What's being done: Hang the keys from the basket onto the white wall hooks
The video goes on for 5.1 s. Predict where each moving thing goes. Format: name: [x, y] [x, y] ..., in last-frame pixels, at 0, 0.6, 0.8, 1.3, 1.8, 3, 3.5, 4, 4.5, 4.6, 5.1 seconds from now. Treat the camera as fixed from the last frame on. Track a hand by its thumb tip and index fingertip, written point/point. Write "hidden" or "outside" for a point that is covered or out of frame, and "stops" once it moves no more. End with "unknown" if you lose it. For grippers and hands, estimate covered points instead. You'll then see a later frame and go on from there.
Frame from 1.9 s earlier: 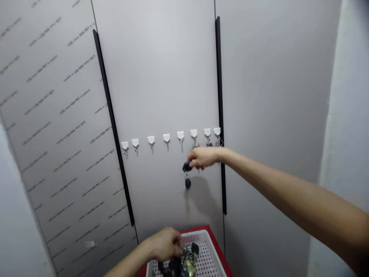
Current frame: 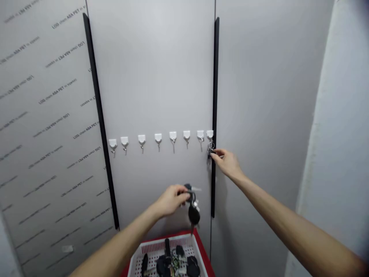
keychain with green bow and neon yellow tag: hidden outside outside outside outside outside [151, 262] [166, 246] [165, 235] [162, 235] [139, 259]
black and silver keys on a ring: [210, 153] [205, 133] [176, 184] outside outside hidden hidden hidden hidden hidden hidden
left hand: [188, 196]/[190, 200] [149, 274]/[158, 257] [147, 273]/[154, 254] [137, 190]/[141, 210] [143, 172]/[144, 197] outside unknown
right hand: [207, 155]/[207, 155] [209, 130]/[208, 132] [185, 180]/[185, 182] [166, 181]/[167, 201] [166, 169]/[167, 192] outside outside/[156, 270] [180, 253]/[176, 248] [174, 230]/[166, 230] [172, 230]/[166, 233] [154, 237]/[152, 229]

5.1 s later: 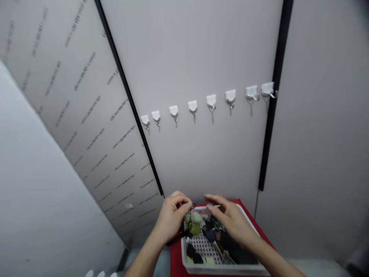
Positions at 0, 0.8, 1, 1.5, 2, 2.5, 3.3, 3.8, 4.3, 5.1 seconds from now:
keychain with green bow and neon yellow tag: [193, 222] [148, 149] [148, 148] [154, 151] [150, 150] stops
black fob with leather strap: [231, 251] [231, 251] [231, 251] [231, 251] [231, 251] [231, 251] [223, 252] [221, 217] [218, 221] [202, 220]
left hand: [190, 203]/[192, 209] [140, 129]/[142, 130] [140, 127]/[142, 126] [143, 148]/[146, 146] [196, 232]/[199, 225] [200, 236]/[202, 233] [200, 238]/[207, 223] [211, 226]/[218, 233] [201, 223]/[201, 217] [199, 223]/[203, 212]
right hand: [206, 207]/[201, 199] [144, 130]/[144, 134] [146, 128]/[146, 132] [169, 149]/[168, 150] [216, 233]/[209, 224] [235, 238]/[225, 227] [233, 263]/[232, 255] [226, 212]/[228, 212] [226, 217]/[227, 218] [197, 203]/[195, 206]

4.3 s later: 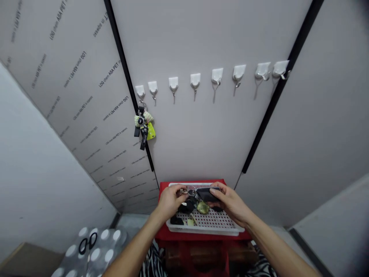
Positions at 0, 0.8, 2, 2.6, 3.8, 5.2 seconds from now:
black fob with leather strap: [203, 194] [189, 193] [156, 127] [158, 122] stops
keys on a silver clip: hidden hidden hidden [192, 204] [188, 202] [191, 185]
left hand: [187, 195]/[188, 191] [186, 195]/[191, 186] [162, 143]/[158, 131] [191, 208]/[194, 200] [182, 190]/[180, 186] [192, 189]/[196, 184]
right hand: [211, 190]/[212, 192] [187, 177]/[184, 180] [160, 117]/[161, 119] [209, 207]/[204, 199] [189, 201]/[187, 203] [193, 182]/[194, 186]

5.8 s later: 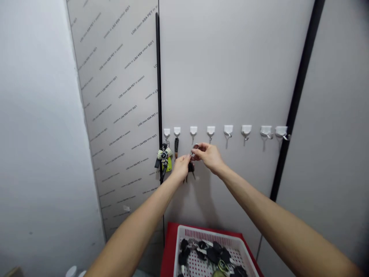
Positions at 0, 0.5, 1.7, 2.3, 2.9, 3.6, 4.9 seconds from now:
keys with olive oval charm: [220, 270] [220, 270] [220, 270] [215, 273] [218, 255] [209, 239] [210, 222]
right hand: [192, 150]/[194, 150] [192, 144]/[193, 140] [226, 268]/[220, 257] outside/[218, 268] [217, 244]/[216, 241] [222, 220]/[223, 219] [211, 211]/[212, 217]

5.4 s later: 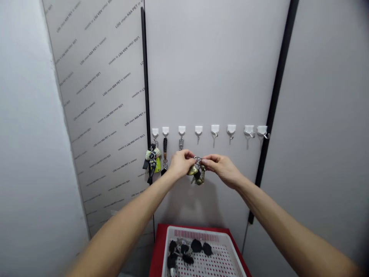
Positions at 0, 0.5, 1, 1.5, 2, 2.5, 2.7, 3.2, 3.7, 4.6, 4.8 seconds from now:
keys with olive oval charm: [197, 171] [198, 151] [198, 157] stops
bunch of black-headed keys: [201, 247] [201, 247] [201, 247] [199, 248] [197, 253] [191, 244] [193, 242] [203, 203] [214, 149] stops
left hand: [195, 161]/[195, 160] [195, 145]/[195, 142] [196, 172]/[196, 162] [191, 258]/[191, 248] [196, 263]/[198, 252] [191, 249]/[195, 238] [194, 249]/[197, 235] [206, 209]/[204, 198] [214, 155]/[209, 145] [211, 185]/[215, 178] [194, 224]/[197, 216]
right hand: [202, 162]/[201, 163] [201, 138]/[201, 140] [210, 159]/[208, 154] [206, 260]/[200, 247] [204, 259]/[197, 256] [197, 251]/[195, 252] [199, 242]/[198, 246] [206, 195]/[206, 198] [217, 142]/[218, 145] unknown

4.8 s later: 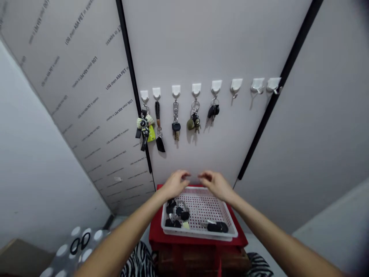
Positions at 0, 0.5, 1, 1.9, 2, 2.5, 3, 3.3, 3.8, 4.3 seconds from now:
black key with oval fob: [182, 213] [186, 211] [196, 200] [194, 193] [194, 192] [192, 202] [192, 183] [211, 136] [233, 110] [232, 113]
left hand: [189, 182]/[192, 176] [182, 209]/[183, 209] [190, 209]/[192, 198] [187, 192]/[187, 194] [186, 191]/[186, 193] [189, 194]/[189, 196] [197, 177]/[198, 170] [211, 134]/[212, 127] [234, 120]/[233, 110] [201, 214]/[203, 206]
right hand: [202, 178]/[198, 175] [189, 217]/[188, 214] [195, 203]/[197, 207] [197, 189]/[198, 193] [200, 187]/[200, 192] [193, 194]/[191, 195] [196, 171]/[197, 175] [217, 121]/[218, 125] [236, 97]/[238, 101] [217, 216]/[211, 211]

